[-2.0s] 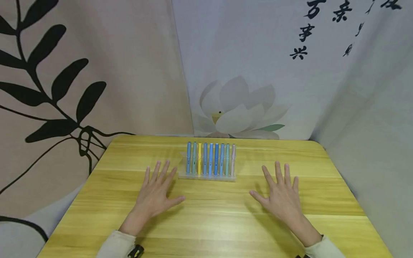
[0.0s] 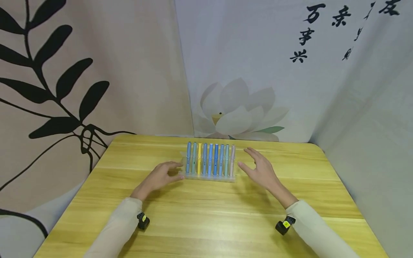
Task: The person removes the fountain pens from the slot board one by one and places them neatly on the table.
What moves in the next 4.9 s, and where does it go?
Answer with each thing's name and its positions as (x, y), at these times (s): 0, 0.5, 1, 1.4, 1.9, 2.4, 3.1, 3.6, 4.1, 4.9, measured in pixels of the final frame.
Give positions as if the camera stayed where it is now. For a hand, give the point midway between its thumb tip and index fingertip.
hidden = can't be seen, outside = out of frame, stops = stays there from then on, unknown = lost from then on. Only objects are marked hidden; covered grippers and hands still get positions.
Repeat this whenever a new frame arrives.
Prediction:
pale pink fountain pen: (232, 161) (232, 161) (232, 161) (232, 161) (232, 160) (233, 157) (241, 159) (250, 163) (259, 170) (262, 176)
right hand: (237, 156) (234, 152) (230, 150) (229, 151) (229, 150) (231, 145) (238, 146) (248, 150) (256, 156) (257, 162)

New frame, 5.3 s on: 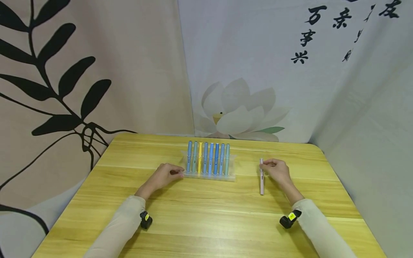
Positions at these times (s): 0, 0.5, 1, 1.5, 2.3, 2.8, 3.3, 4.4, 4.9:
right hand: (257, 164) (256, 166) (255, 167) (257, 164) (255, 155) (246, 151) (236, 152) (226, 155) (223, 155)

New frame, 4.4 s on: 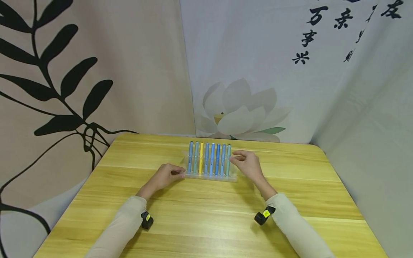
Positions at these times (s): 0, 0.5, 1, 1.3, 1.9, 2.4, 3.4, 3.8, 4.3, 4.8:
mint green fountain pen: (228, 160) (228, 160) (228, 160) (230, 159) (230, 155) (236, 153) (254, 159) (262, 164) (268, 170) (269, 174)
right hand: (227, 156) (224, 156) (225, 155) (226, 153) (227, 148) (232, 147) (250, 151) (257, 154) (263, 160) (264, 165)

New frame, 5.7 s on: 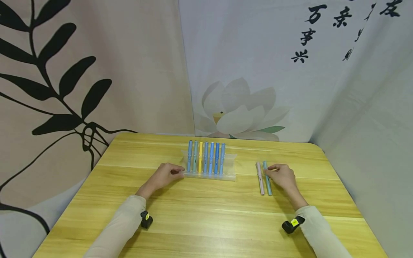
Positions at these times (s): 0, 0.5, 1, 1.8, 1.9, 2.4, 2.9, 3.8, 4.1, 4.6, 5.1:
right hand: (262, 170) (262, 171) (262, 171) (261, 171) (261, 171) (264, 166) (256, 156) (233, 154) (228, 154) (223, 154) (219, 154)

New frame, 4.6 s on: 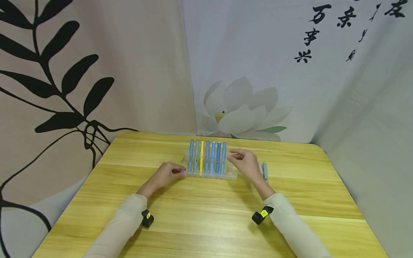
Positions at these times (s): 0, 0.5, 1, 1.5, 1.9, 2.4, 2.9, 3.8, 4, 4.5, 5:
blue fountain pen: (224, 158) (224, 158) (224, 158) (225, 157) (225, 155) (228, 152) (236, 152) (262, 156) (267, 159) (273, 165) (275, 169)
right hand: (224, 153) (220, 154) (219, 153) (220, 152) (221, 149) (225, 147) (233, 146) (259, 148) (263, 150) (269, 156) (271, 160)

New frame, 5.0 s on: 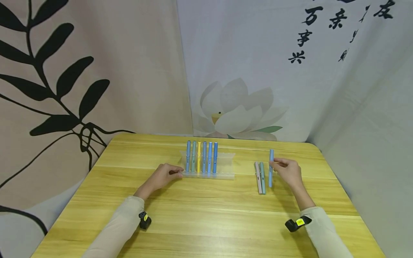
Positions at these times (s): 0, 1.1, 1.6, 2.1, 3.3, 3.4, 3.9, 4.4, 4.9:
blue fountain pen: (271, 168) (267, 177) stops
right hand: (267, 160) (264, 169) (263, 170) (262, 171) (262, 161) (261, 159) (250, 154) (239, 152) (227, 151)

